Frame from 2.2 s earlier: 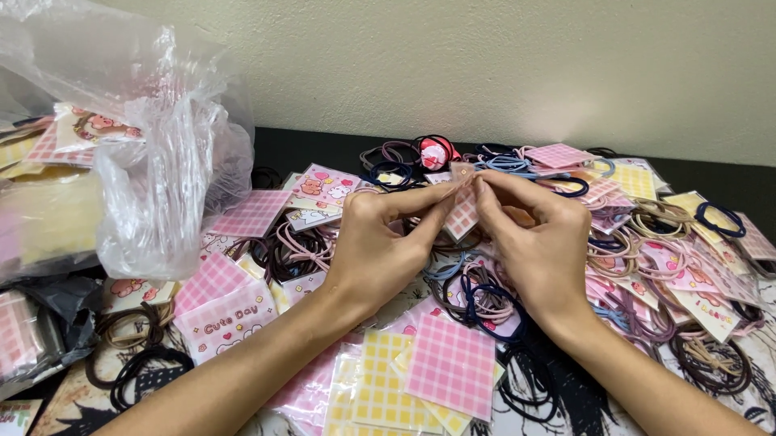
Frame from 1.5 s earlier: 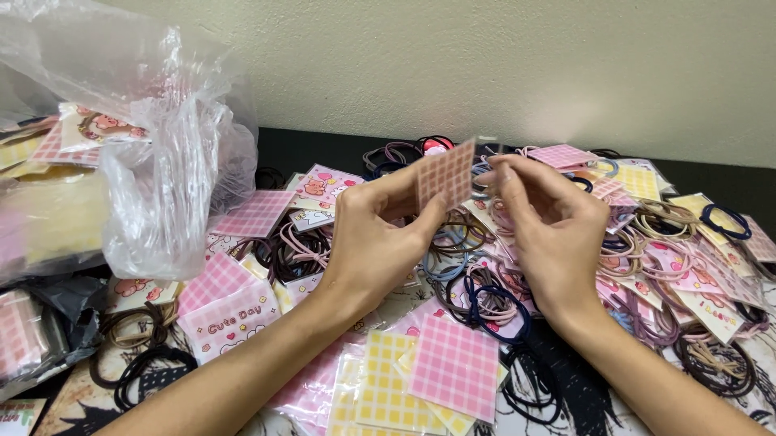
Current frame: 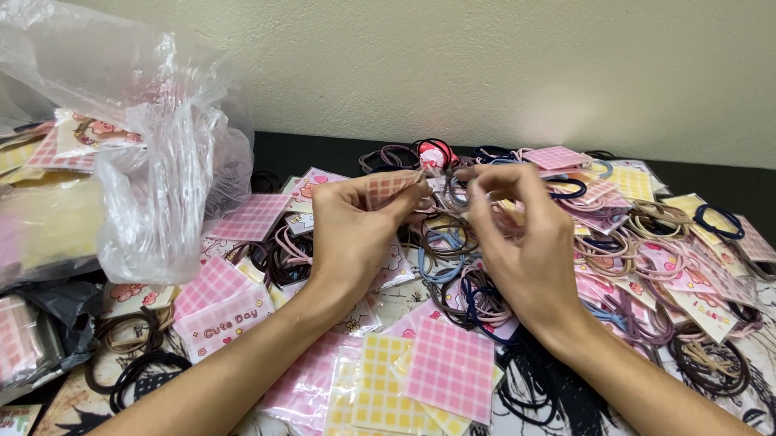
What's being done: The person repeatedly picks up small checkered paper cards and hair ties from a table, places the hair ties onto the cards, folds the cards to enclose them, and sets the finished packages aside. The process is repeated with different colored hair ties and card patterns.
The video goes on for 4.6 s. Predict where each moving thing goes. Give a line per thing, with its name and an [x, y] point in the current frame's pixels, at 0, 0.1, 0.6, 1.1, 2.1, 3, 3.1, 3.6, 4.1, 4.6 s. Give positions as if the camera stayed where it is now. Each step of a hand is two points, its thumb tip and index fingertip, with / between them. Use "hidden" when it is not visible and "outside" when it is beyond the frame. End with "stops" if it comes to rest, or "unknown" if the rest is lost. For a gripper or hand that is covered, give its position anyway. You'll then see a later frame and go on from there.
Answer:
peach-pink checkered packet: [392, 189] [392, 188] [405, 190] [407, 195] [409, 202] [419, 207] [423, 209] [420, 204] [436, 208] [450, 198]
bunch of gray-brown hair ties: [458, 190] [466, 182] [452, 213] [447, 211] [441, 214] [476, 209] [474, 211] [466, 210] hidden hidden
left hand: [430, 188]/[433, 176] [429, 189]/[429, 177] [441, 192]/[445, 185] [445, 197]/[449, 190] [443, 213]/[448, 196] [462, 226]/[449, 188] [464, 228]/[453, 192] [460, 218]/[456, 194] [476, 225]/[470, 188] [459, 206]/[454, 187]
right hand: [469, 192]/[472, 189] [489, 185]/[493, 181] [466, 185]/[469, 181] [443, 212]/[455, 189] [449, 216]/[450, 197] [476, 201]/[483, 188] [470, 205]/[477, 191] [462, 199]/[444, 205] [452, 208]/[437, 206] [459, 203]/[447, 196]

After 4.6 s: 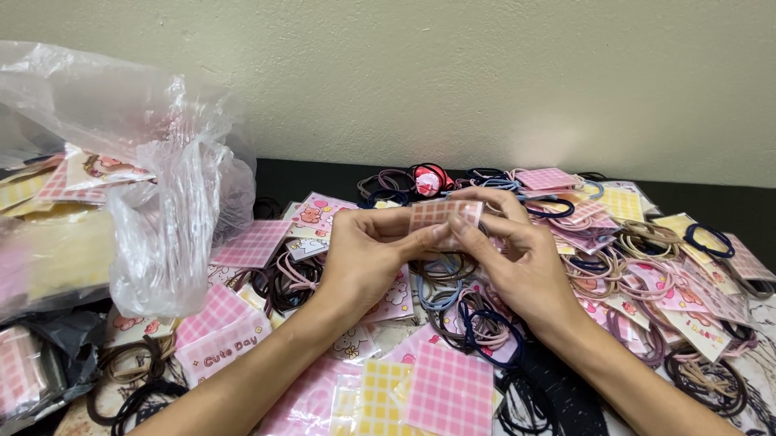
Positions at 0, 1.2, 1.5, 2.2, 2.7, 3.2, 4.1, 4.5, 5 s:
peach-pink checkered packet: [444, 220] [456, 206] [463, 211] [460, 209] [454, 206] [458, 207] [448, 242] [444, 252] [442, 244]
left hand: [452, 228]/[448, 209] [438, 218]/[431, 201] [443, 228]/[435, 207] [444, 226]/[435, 205] [441, 225]/[429, 201] [453, 232]/[443, 214] [457, 240]/[454, 231] [453, 242]/[456, 235] [452, 245]/[453, 229]
right hand: [452, 226]/[441, 218] [456, 224]/[452, 207] [443, 242]/[439, 219] [447, 236]/[440, 224] [443, 232]/[435, 224] [465, 220]/[474, 190] [469, 217]/[480, 185] [477, 230]/[490, 201] [479, 219]/[472, 213]

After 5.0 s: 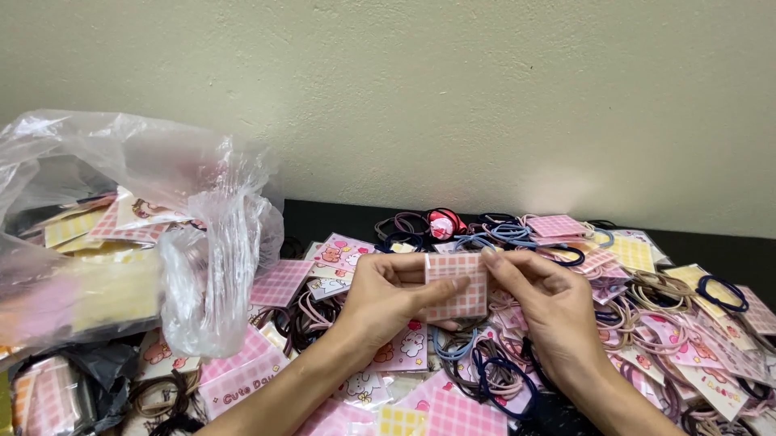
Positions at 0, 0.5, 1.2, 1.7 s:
left hand: [466, 287]/[466, 270] [466, 293]/[465, 268] [458, 268]/[463, 264] [471, 277]/[461, 261]
right hand: [491, 261]/[485, 255] [488, 264]/[487, 254] [488, 264]/[488, 253] [471, 273]/[473, 270]

